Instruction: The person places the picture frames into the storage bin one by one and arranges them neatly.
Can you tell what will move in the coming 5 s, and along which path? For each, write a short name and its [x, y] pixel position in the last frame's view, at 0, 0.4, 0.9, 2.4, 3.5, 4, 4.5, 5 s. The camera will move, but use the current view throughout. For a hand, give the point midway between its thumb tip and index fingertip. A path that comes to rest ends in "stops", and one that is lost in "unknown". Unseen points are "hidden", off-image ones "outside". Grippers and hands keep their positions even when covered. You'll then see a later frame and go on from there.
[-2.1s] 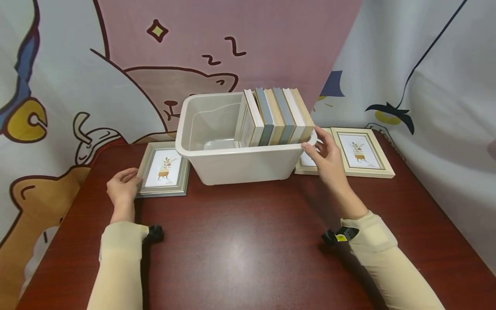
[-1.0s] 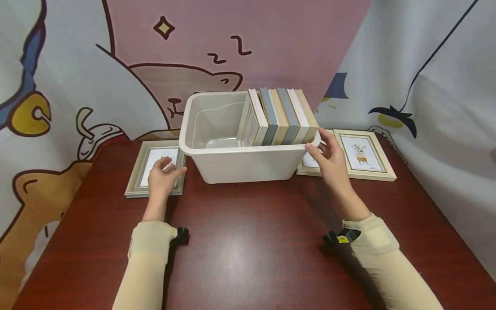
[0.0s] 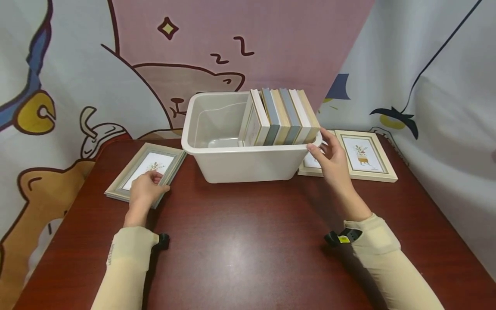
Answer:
gray picture frame: [147, 173] [140, 165] [123, 124] [251, 106] [248, 119] stops
left hand: [169, 182] [158, 176] [143, 149] [255, 133] [257, 112] [258, 116] [261, 118] [250, 112]

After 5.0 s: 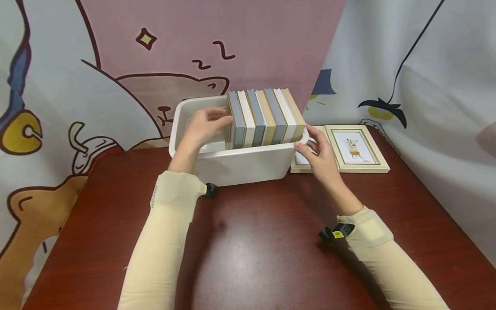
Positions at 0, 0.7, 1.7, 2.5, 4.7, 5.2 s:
left hand: [234, 114] [195, 114] [175, 135] stops
right hand: [307, 134] [307, 134] [308, 134] [365, 114] unknown

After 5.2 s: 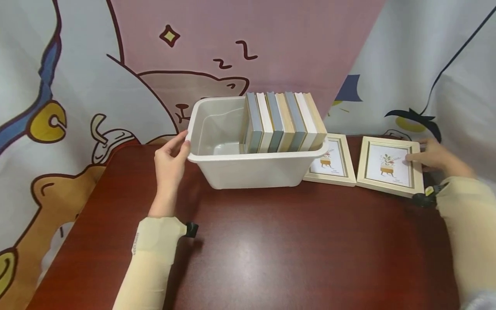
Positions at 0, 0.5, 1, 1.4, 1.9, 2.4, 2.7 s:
cream picture frame: hidden [396, 164] [404, 159] [410, 142] [412, 115] [412, 93] [409, 74]

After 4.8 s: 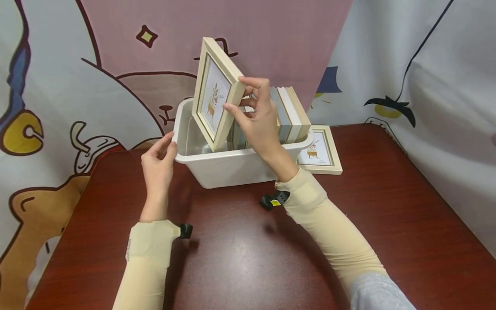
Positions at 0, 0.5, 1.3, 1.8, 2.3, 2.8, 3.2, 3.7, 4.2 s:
cream picture frame: [216, 95] [222, 114] [217, 122] [220, 124] [226, 123] stops
right hand: [238, 91] [222, 117] [222, 131] [225, 132] [229, 130] [253, 109] [286, 98] [324, 98] [338, 114]

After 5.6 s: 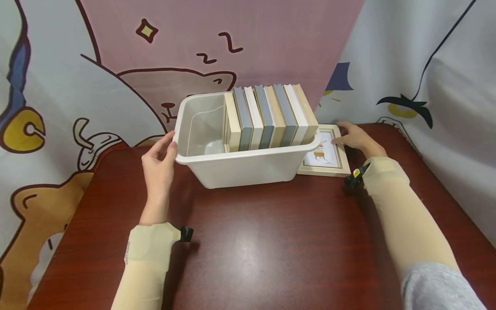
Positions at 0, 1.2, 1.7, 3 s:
cream picture frame: [322, 151] [332, 159] [361, 142] hidden
right hand: [342, 131] [364, 130] [412, 106] unknown

